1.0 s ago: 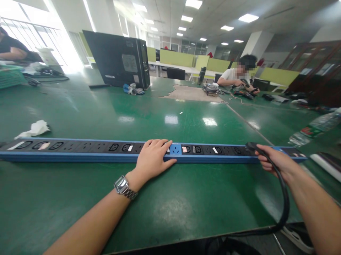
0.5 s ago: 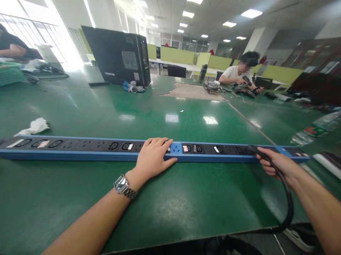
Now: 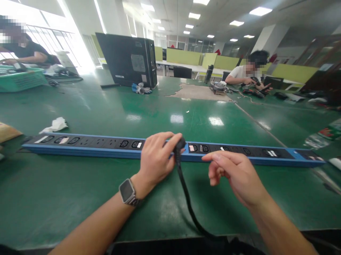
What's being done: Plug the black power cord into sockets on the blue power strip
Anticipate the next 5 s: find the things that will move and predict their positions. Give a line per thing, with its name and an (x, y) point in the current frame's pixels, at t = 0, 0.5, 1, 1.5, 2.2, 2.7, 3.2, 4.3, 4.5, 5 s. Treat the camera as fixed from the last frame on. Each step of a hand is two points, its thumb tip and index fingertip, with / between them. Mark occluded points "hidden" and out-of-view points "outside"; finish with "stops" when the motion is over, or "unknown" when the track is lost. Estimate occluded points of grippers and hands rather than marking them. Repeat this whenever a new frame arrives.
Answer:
black power cord: (186, 193) (138, 200) (136, 197) (186, 198) (245, 194) (241, 195) (294, 196) (304, 204) (289, 202) (136, 199)
left hand: (152, 150)/(156, 136) (121, 149)/(123, 140) (128, 143)/(131, 132) (154, 151)/(161, 143) (154, 159)/(157, 142) (154, 158)/(157, 142) (154, 159)/(157, 143) (154, 158)/(157, 143) (159, 159)/(159, 135) (106, 137)/(105, 125)
right hand: (179, 157)/(175, 166) (183, 158)/(184, 168) (182, 159)/(182, 169) (164, 148)/(163, 163) (195, 149)/(200, 160) (194, 149)/(197, 160) (238, 146)/(246, 157) (249, 147)/(256, 158) (220, 141)/(222, 156) (176, 160)/(182, 174)

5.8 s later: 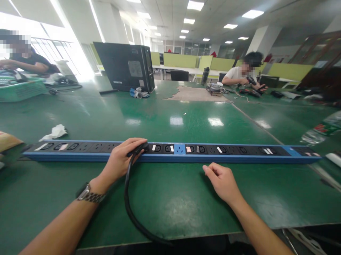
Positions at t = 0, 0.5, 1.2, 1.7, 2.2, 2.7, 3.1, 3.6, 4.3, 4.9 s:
black power cord: (127, 204) (167, 198) (191, 194) (240, 198) (286, 195) (298, 194) (182, 192) (135, 202) (174, 196) (198, 190)
left hand: (119, 150)/(122, 142) (150, 147)/(151, 139) (147, 160)/(150, 142) (147, 159)/(149, 145) (148, 159)/(150, 145) (151, 159)/(151, 140) (139, 153)/(141, 140) (122, 150)/(127, 143) (145, 151)/(146, 143) (146, 157)/(146, 139)
right hand: (179, 167)/(184, 179) (179, 166)/(184, 178) (160, 138)/(160, 150) (188, 144)/(191, 155) (235, 144)/(240, 157) (232, 144)/(242, 155) (168, 171)/(180, 182) (178, 168)/(186, 179) (175, 159)/(178, 174) (157, 141)/(156, 154)

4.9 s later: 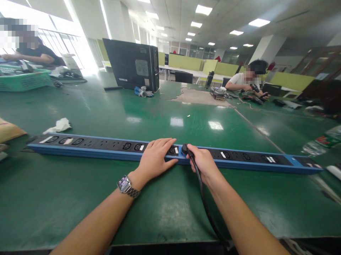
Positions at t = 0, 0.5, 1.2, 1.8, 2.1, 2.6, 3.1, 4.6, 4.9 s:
black power cord: (202, 196) (213, 191) (242, 200) (282, 209) (302, 213) (159, 200) (142, 201) (180, 192) (195, 191)
left hand: (150, 159)/(151, 140) (151, 159)/(151, 141) (151, 159)/(151, 142) (151, 159)/(151, 141) (151, 159)/(151, 140) (138, 147)/(138, 135) (130, 149)/(128, 140) (149, 157)/(150, 137) (147, 157)/(144, 142)
right hand: (162, 143)/(161, 157) (186, 135)/(180, 148) (194, 148)/(194, 161) unknown

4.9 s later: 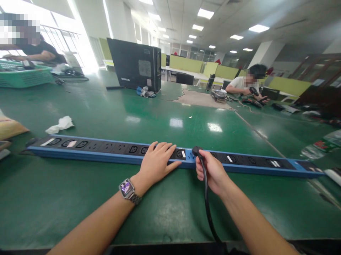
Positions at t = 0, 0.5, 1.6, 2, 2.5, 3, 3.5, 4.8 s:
black power cord: (207, 198) (210, 200) (315, 213) (314, 210) (157, 200) (145, 203) (146, 205) (199, 198)
left hand: (154, 161)/(151, 146) (155, 161)/(152, 145) (155, 160)/(152, 144) (156, 159)/(152, 142) (134, 146)/(132, 134) (135, 153)/(134, 144) (134, 154)/(136, 145) (167, 162)/(169, 147)
right hand: (173, 151)/(172, 162) (177, 149)/(176, 161) (247, 158)/(253, 169) (249, 154)/(255, 167) (184, 166)/(184, 182) (192, 170)/(189, 184) (190, 171)/(189, 186) unknown

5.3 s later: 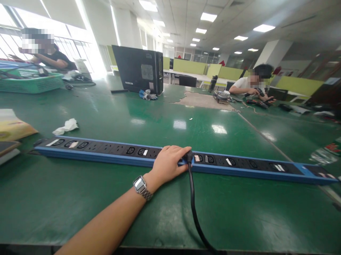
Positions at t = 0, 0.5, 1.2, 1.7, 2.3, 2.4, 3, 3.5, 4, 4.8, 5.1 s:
black power cord: (193, 203) (192, 203) (283, 210) (245, 207) (325, 219) (320, 222) (225, 207) (133, 206) (132, 208) (178, 207) (190, 207)
left hand: (163, 165)/(165, 149) (163, 167)/(160, 148) (164, 169)/(159, 149) (164, 168)/(159, 149) (164, 168)/(160, 149) (164, 168)/(160, 149) (164, 163)/(173, 153) (125, 158)/(127, 148) (122, 157)/(133, 149) (152, 160)/(154, 151) (160, 160)/(167, 152)

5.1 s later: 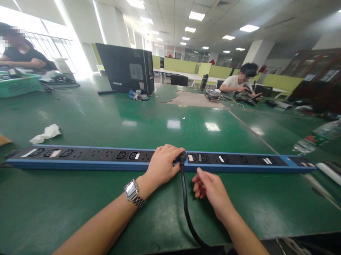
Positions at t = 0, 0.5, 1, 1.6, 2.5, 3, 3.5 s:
black power cord: (185, 204) (250, 190) (237, 201) (295, 203) (130, 208) (131, 209) (183, 201)
left hand: (154, 160)/(161, 152) (151, 169)/(152, 149) (150, 168)/(152, 149) (150, 168)/(151, 149) (125, 158)/(126, 149) (123, 158)/(124, 149) (161, 160)/(160, 153)
right hand: (171, 166)/(167, 181) (210, 142)/(208, 155) (191, 154)/(194, 167) (235, 155)/(242, 168) (187, 182)/(186, 194) (186, 184)/(186, 196) (186, 184)/(186, 196)

